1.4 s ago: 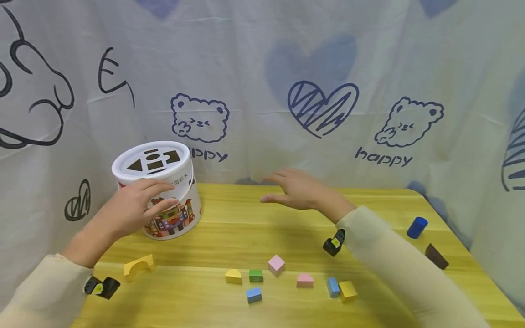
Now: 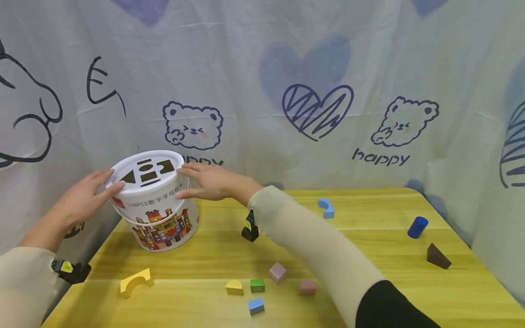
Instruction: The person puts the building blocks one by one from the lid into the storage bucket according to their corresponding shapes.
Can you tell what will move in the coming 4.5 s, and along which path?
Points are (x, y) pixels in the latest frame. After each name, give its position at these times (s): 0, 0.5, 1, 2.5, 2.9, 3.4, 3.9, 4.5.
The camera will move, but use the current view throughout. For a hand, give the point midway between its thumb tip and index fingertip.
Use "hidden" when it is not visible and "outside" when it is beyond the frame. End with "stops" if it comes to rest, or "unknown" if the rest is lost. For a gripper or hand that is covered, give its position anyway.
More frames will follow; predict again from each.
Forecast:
white shape-sorter bucket: (156, 201) (156, 201) (169, 203) (230, 209) (253, 210) (275, 210) (286, 211) (287, 211)
left hand: (123, 175) (124, 176) (137, 181) (199, 185) unknown
right hand: (180, 180) (173, 181) (186, 182) (254, 189) (277, 191) (297, 195) (310, 198) (319, 190)

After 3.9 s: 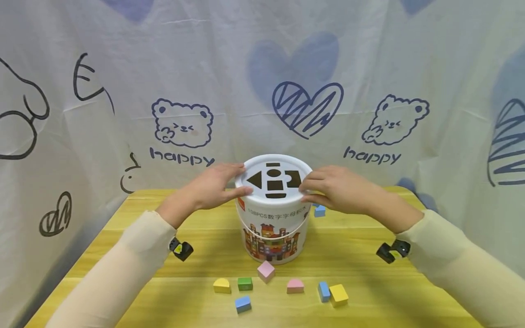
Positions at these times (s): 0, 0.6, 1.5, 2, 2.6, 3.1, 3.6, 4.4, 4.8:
light blue arch block: (320, 210) (320, 210) (320, 210) (320, 210) (318, 206) (320, 208) (329, 201) (329, 179) (319, 167)
right hand: (298, 197) (306, 189) (317, 191) (315, 196) (309, 200) (310, 206) (319, 198) (320, 177) (311, 166)

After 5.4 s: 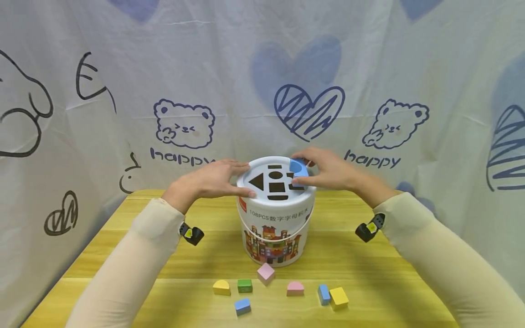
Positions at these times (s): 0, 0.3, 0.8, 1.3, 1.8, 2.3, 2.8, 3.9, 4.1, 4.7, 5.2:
dark blue cylinder block: (406, 225) (406, 225) (406, 225) (406, 225) (406, 225) (406, 225) (406, 225) (408, 229) (407, 231) (396, 222) (380, 201)
right hand: (289, 171) (286, 174) (286, 178) (300, 171) (327, 173) (355, 185) (381, 203) (395, 223) (394, 224) (384, 214) (367, 197)

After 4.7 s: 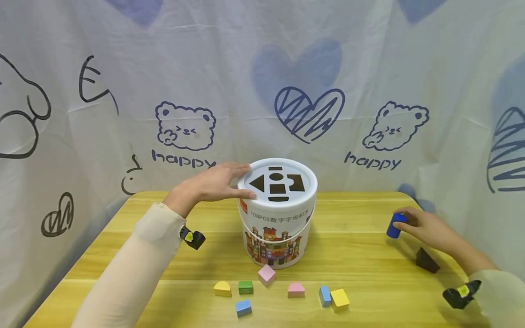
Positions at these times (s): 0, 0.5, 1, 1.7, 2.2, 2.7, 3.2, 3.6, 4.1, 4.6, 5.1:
dark blue cylinder block: (396, 225) (379, 206) (357, 186) (325, 167) (297, 160) (279, 164) (276, 170) (276, 173) hidden hidden hidden
right hand: (385, 216) (368, 199) (348, 179) (317, 160) (291, 155) (275, 158) (271, 167) (270, 174) (279, 170) (303, 170) (332, 178)

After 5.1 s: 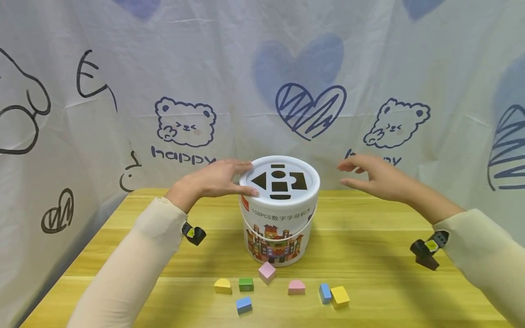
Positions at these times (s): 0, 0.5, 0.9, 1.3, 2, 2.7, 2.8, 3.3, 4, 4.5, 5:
dark brown triangular block: (427, 261) (427, 261) (427, 261) (427, 261) (427, 261) (421, 261) (417, 260) (401, 248) (384, 222) (359, 201) (331, 186)
right hand: (333, 175) (357, 195) (376, 218) (388, 240) (405, 254) (406, 254) (403, 253) (389, 242) (373, 218) (353, 199) (325, 184)

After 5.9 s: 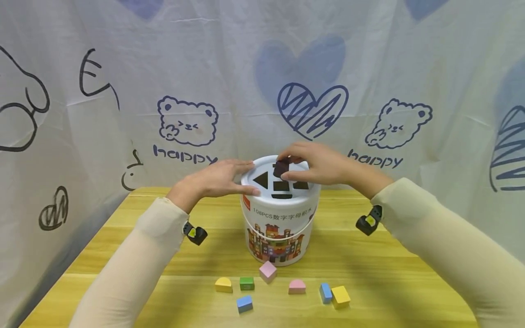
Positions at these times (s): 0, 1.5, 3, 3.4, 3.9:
dark brown triangular block: (281, 169) (262, 179) hidden hidden hidden
right hand: (278, 169) (258, 180) (320, 190) (336, 215) (342, 242)

